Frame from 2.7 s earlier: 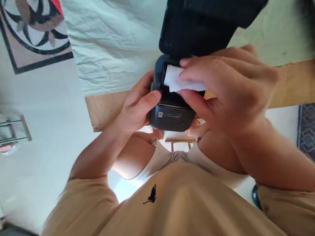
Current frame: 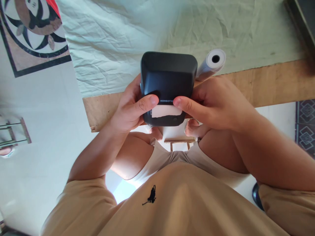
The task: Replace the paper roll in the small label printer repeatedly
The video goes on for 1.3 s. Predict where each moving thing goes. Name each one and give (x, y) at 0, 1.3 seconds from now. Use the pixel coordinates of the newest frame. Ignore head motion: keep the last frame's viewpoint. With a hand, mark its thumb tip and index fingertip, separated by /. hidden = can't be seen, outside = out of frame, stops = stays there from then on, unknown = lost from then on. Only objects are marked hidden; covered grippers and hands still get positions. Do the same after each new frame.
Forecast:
thin paper roll with wide core: (166, 111) (163, 103)

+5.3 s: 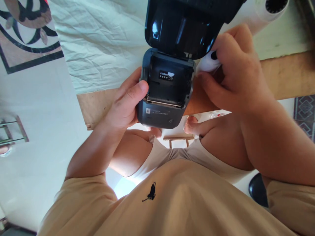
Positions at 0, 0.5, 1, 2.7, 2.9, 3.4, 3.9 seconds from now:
black label printer: hidden hidden (165, 91) (167, 87) (168, 87) (164, 87) (162, 81)
thick paper roll with narrow core: (209, 62) (196, 67) (178, 74) (168, 109) (168, 111) (162, 113) (163, 107)

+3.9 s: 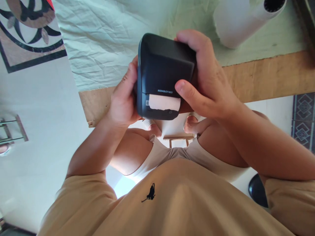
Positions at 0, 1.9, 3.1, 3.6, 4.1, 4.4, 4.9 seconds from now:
black label printer: (164, 77) (170, 89) (162, 78) stops
thin paper roll with wide core: (252, 20) (252, 20) (252, 20) (252, 20) (259, 14) (250, 29) (253, 24)
thick paper roll with narrow core: (164, 103) (176, 92) (216, 55) (204, 59) stops
left hand: (134, 55)/(160, 49) (150, 70)/(170, 80) (132, 55)/(160, 58) (139, 61)/(162, 58) (134, 57)/(163, 59) (137, 63)/(163, 59) (132, 61)/(161, 61)
right hand: (178, 84)/(173, 43) (182, 85)/(185, 82) (196, 71)/(204, 58) (193, 80)/(199, 48) (243, 38)/outside (240, 45)/(241, 26) (243, 47)/(245, 16)

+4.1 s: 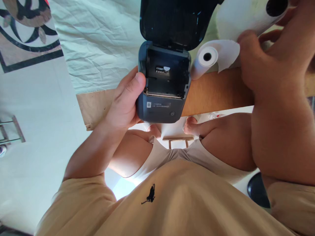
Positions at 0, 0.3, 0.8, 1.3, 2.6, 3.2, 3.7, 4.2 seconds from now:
black label printer: (164, 81) (164, 82) (164, 82) (164, 82) (161, 82) (161, 87) (164, 84) (165, 84)
thin paper roll with wide core: (261, 16) (251, 32) (255, 27) (254, 30) (173, 82) (164, 82) (162, 87) (165, 89)
left hand: (132, 61)/(162, 62) (136, 66)/(162, 62) (130, 64)/(161, 63) (138, 68)/(162, 66) (133, 66)/(154, 76) (139, 69)/(163, 76) (150, 86)/(159, 59) (158, 101)/(155, 53)
right hand: (244, 40)/outside (241, 47)/(242, 28) (245, 49)/(247, 18) (247, 48)/outside (176, 89)/(164, 74) (178, 82)/(174, 83) (159, 113)/(161, 104) unknown

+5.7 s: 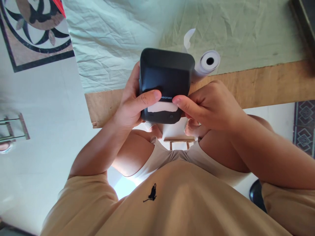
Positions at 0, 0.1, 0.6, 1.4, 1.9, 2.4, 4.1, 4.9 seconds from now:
black label printer: (165, 85) (165, 85) (164, 84) (163, 79) (165, 79) (168, 86) stops
thin paper roll with wide core: (162, 107) (163, 107) (162, 105) (161, 98) (160, 101) (169, 90) hidden (239, 48)
left hand: (161, 80)/(157, 67) (162, 79)/(158, 68) (161, 80)/(157, 65) (130, 60)/(161, 65) (129, 54)/(165, 65) (145, 79)/(162, 74) (130, 65)/(165, 78) unknown
right hand: (170, 99)/(195, 115) (171, 99)/(196, 115) (169, 97)/(197, 114) (171, 97)/(197, 109) (170, 100)/(200, 115) (200, 86)/(199, 94) unknown

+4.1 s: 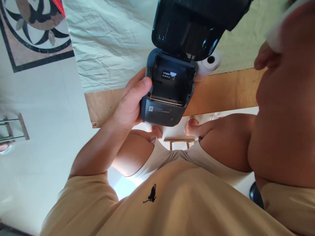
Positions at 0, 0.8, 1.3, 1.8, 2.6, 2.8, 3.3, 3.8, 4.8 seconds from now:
thin paper roll with wide core: hidden (240, 47) (254, 36) stops
thick paper roll with narrow core: (208, 64) (208, 64) (208, 66) (208, 74) (210, 75) (211, 72) (210, 74) (209, 74) (191, 87)

